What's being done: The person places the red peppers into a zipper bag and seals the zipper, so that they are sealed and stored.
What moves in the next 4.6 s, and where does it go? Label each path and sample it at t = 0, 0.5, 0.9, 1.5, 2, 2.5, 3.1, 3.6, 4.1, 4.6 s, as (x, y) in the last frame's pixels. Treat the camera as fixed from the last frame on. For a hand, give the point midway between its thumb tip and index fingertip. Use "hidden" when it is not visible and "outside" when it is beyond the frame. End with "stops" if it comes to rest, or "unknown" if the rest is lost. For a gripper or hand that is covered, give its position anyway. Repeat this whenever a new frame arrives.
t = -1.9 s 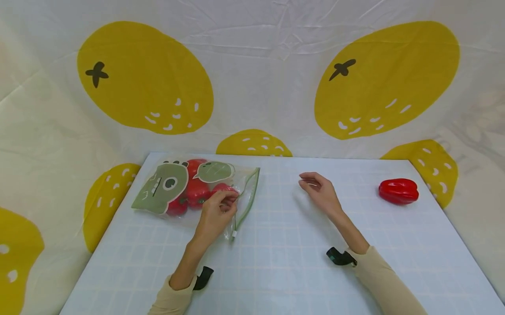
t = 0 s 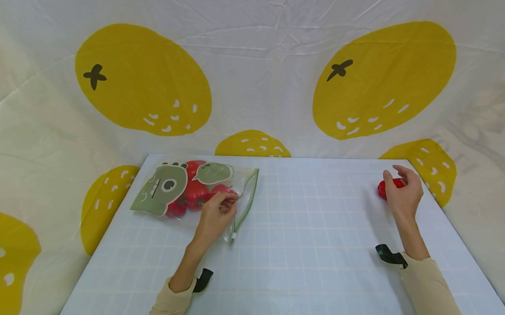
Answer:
red bell pepper: (396, 189) (396, 189) (396, 189) (396, 190) (398, 193) (397, 196) (393, 196) (376, 186) (362, 182) (344, 183)
right hand: (395, 167) (408, 172) (412, 176) (411, 183) (414, 188) (412, 193) (405, 193) (389, 184) (373, 181) (353, 181)

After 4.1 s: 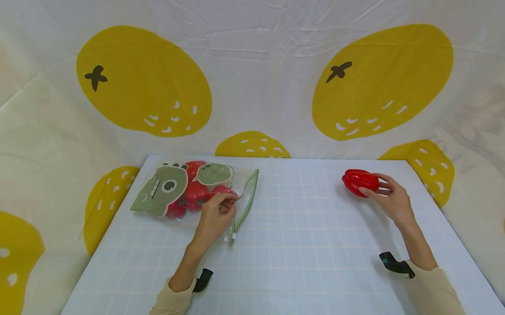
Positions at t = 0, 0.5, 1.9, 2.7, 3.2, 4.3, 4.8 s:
red bell pepper: (361, 183) (343, 184) (294, 189) (268, 190) (258, 190) (243, 187) (232, 185)
right hand: (372, 181) (352, 182) (301, 188) (274, 189) (261, 188) (249, 188) (245, 187)

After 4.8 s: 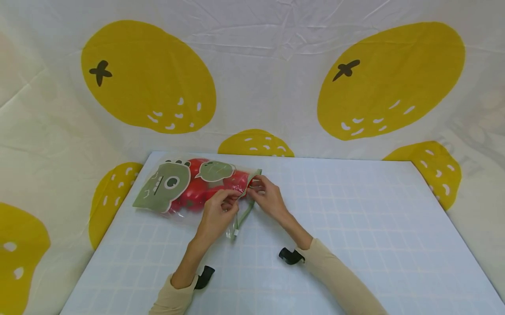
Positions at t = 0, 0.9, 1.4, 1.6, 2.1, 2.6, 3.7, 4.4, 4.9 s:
red bell pepper: (235, 183) (227, 180) stops
left hand: (238, 201) (237, 201) (239, 203) (239, 203) (242, 205) (236, 215) (229, 249) (234, 246) (235, 245)
right hand: (248, 186) (238, 185) (239, 186) (243, 189) (251, 192) (255, 199) (250, 233) (237, 242) (235, 242)

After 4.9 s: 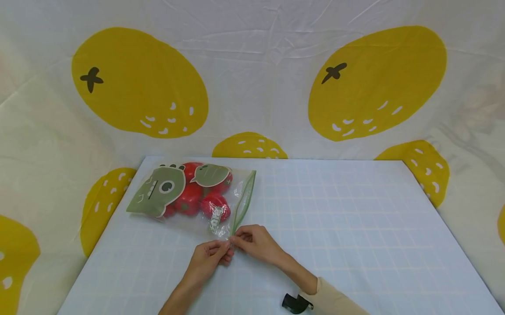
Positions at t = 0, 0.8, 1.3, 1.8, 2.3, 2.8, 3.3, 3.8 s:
right hand: (229, 244) (232, 231) (236, 216) (239, 204) (240, 196) (241, 188) (244, 178) (247, 167)

